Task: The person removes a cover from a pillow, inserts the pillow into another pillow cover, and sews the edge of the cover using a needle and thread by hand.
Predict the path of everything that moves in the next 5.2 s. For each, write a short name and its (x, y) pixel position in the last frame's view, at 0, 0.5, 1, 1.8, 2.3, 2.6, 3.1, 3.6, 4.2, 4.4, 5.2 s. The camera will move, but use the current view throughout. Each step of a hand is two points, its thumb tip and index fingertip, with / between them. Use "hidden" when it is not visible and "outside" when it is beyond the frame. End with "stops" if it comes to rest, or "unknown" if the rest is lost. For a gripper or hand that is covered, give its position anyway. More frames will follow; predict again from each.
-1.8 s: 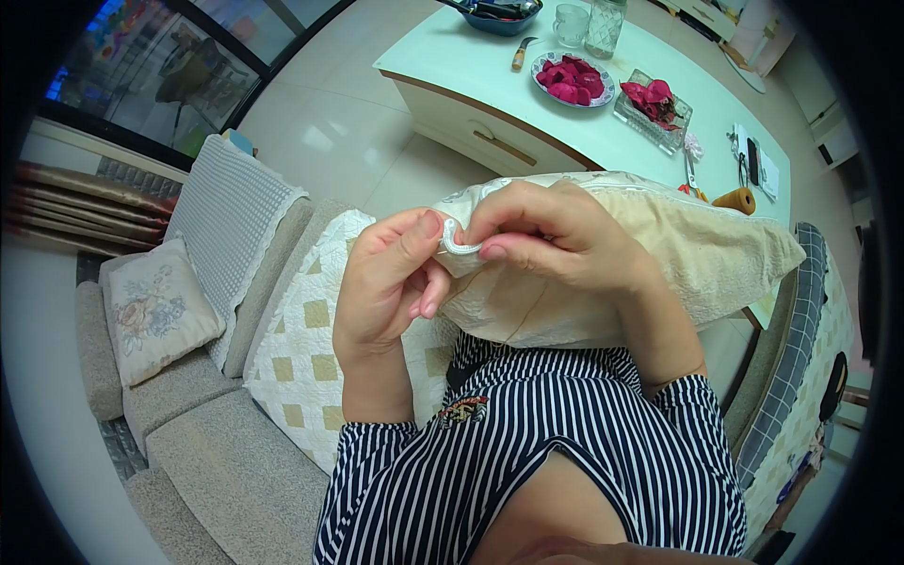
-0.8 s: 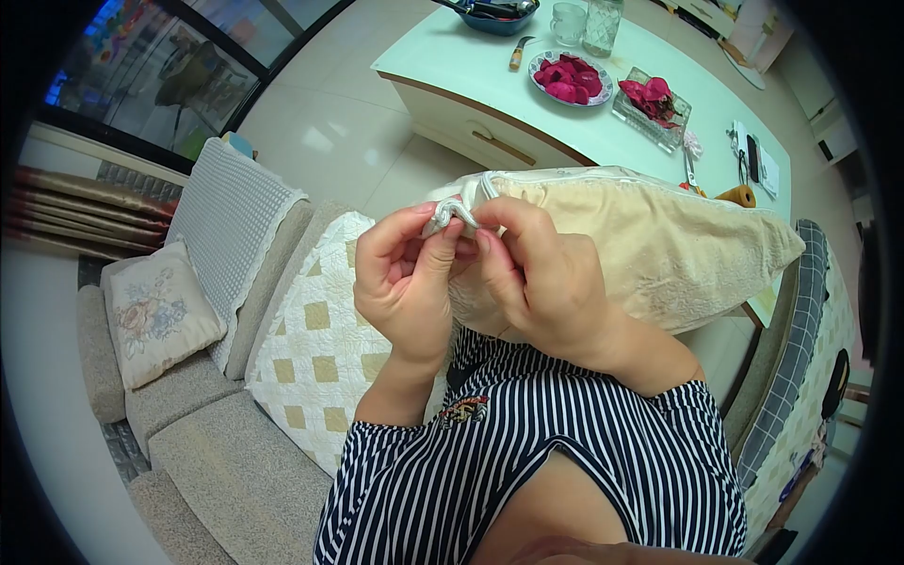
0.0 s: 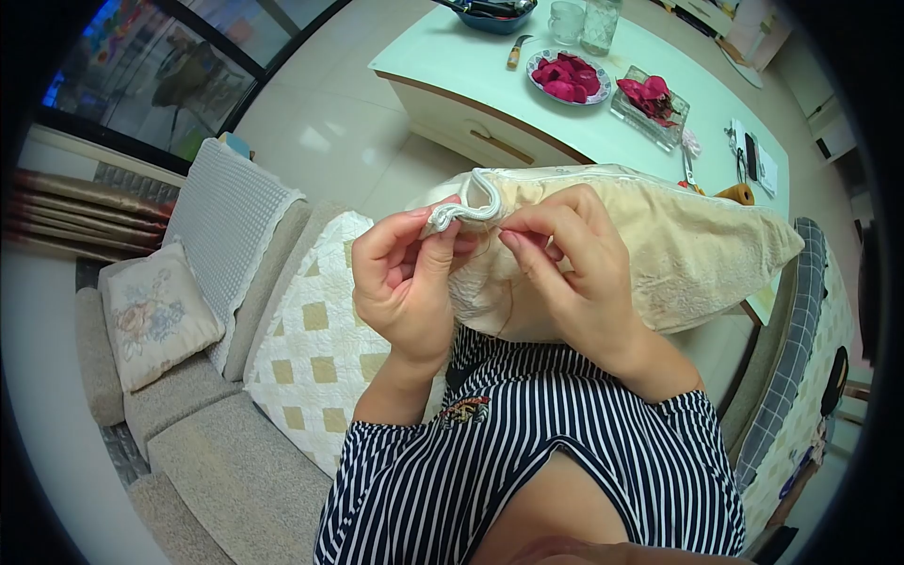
cream pillow with cover: (613, 253) (615, 251) (617, 250) (612, 252) (613, 253) (616, 254) (620, 261) (626, 263) (625, 263) (631, 263) (633, 263)
sewing needle with golden thread: (487, 233) (482, 241) (489, 244) (488, 256) (493, 256) (495, 264) (478, 254) (524, 161) hidden hidden (555, 159)
left hand: (448, 228)/(417, 211) (467, 232)/(449, 220) (454, 241)/(426, 227) (458, 248)/(426, 248) (464, 250)/(447, 247) (462, 250)/(454, 244) (476, 264)/(472, 245) (482, 264)/(481, 243) (459, 252)/(465, 241) (461, 251)/(466, 240) (462, 244)/(469, 236)
right hand: (515, 238)/(517, 223) (492, 264)/(489, 254) (507, 255)/(492, 231) (517, 261)/(486, 246) (502, 262)/(493, 245) (505, 241)/(505, 219) (491, 255)/(482, 248) (533, 148)/(518, 167) (665, 145)/(652, 100) (511, 254)/(494, 231) (513, 256)/(500, 234)

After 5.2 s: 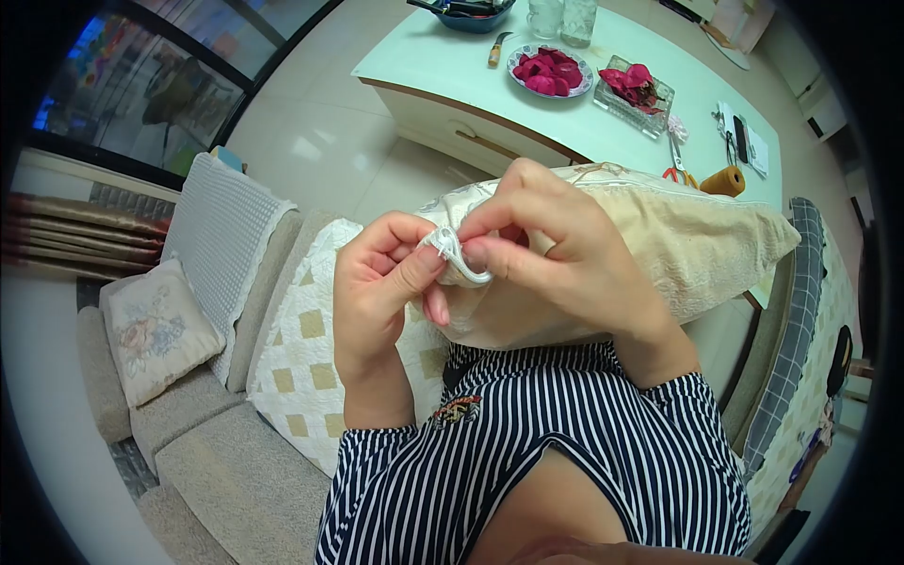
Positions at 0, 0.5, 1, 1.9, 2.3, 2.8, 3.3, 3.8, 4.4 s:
sewing needle with golden thread: (517, 155) (538, 124) (473, 215) (459, 243) (459, 251) (460, 281) (440, 273) (753, 164) (442, 234)
left hand: (432, 246)/(440, 238) (429, 248)/(441, 240) (411, 243)/(438, 241) (432, 250)/(454, 254) (435, 246)/(452, 242) (439, 230)/(449, 216) (433, 224)/(443, 212) (403, 213)/(408, 199) (415, 230)/(420, 225)
right hand: (480, 256)/(467, 234) (530, 173)/(526, 164) (508, 230)/(491, 204) (500, 261)/(478, 240) (507, 239)/(497, 216) (463, 258)/(465, 225) (491, 253)/(493, 224) (818, 192)/(817, 174) (454, 243)/(463, 208)

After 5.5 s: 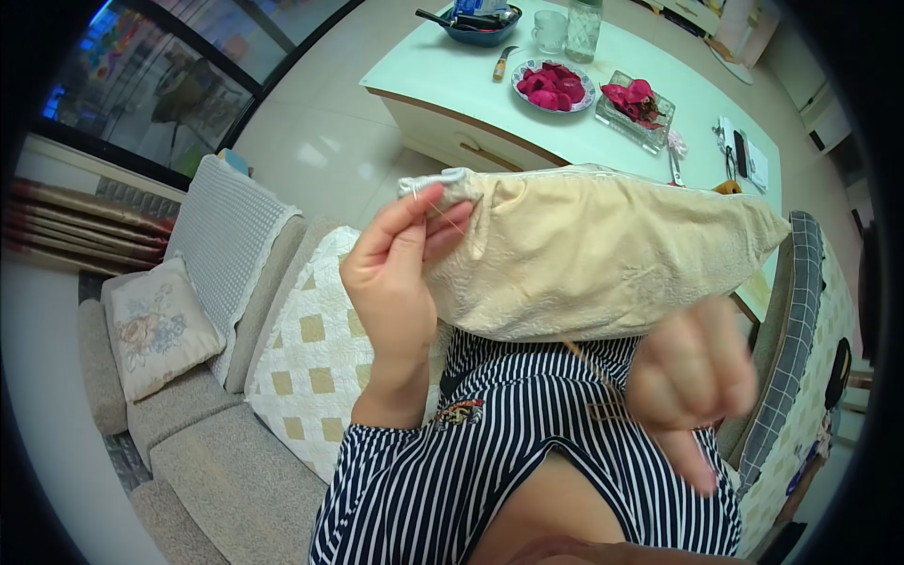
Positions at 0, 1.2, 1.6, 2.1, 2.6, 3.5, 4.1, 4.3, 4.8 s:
cream pillow with cover: (596, 251) (578, 253) (578, 253) (584, 250) (587, 248) (591, 245) (565, 276) (561, 295) (562, 304)
sewing needle with golden thread: (647, 412) (421, 190) (424, 203) (415, 190) (429, 202) (462, 198) (605, 249) (722, 164) (679, 177)
left hand: (417, 216)/(435, 189) (380, 219)/(384, 203) (368, 221)/(379, 206) (390, 201)/(392, 189) (380, 200)/(392, 191) (426, 221)/(415, 202) (375, 276)/(371, 257) (320, 275)/(325, 261) (357, 290)/(348, 276)
right hand: (735, 402)/(733, 401) (466, 222)/(456, 174) (472, 197)/(458, 175) (469, 207)/(460, 177) (475, 189)/(464, 170) (476, 201)/(471, 188) (665, 174)/(626, 155) (764, 177)/(752, 159) (463, 331)/(435, 274)

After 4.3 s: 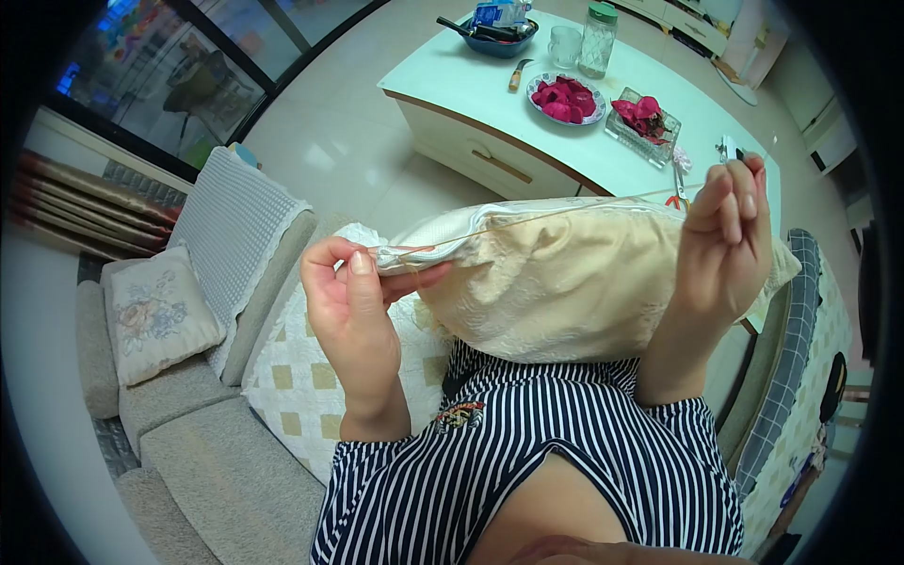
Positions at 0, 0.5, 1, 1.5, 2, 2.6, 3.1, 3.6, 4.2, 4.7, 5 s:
cream pillow with cover: (590, 275) (592, 283) (586, 271) (587, 271) (590, 267) (594, 266) (594, 266) (599, 262) (613, 269) (613, 263) (615, 254)
sewing needle with golden thread: (729, 168) (691, 178) (647, 190) (600, 204) (465, 219) (514, 194) (518, 165) (564, 168) (494, 121) (540, 129) (540, 110)
left hand: (353, 250)/(357, 238) (392, 265)/(383, 251) (396, 249)/(391, 236) (373, 244)/(372, 233) (397, 250)/(386, 233) (395, 255)/(396, 242) (353, 289)/(331, 243) (457, 251)/(447, 221) (444, 221)/(420, 201) (461, 199)/(452, 180) (414, 190)/(405, 177)
right hand: (766, 180)/(755, 163) (497, 308)/(480, 246) (494, 260)/(500, 241) (585, 235)/(596, 216) (461, 275)/(465, 251) (500, 263)/(502, 244) (497, 236)/(503, 221) (532, 244)/(533, 222) (505, 197)/(502, 185) (505, 201)/(510, 178) (507, 172)/(521, 150)

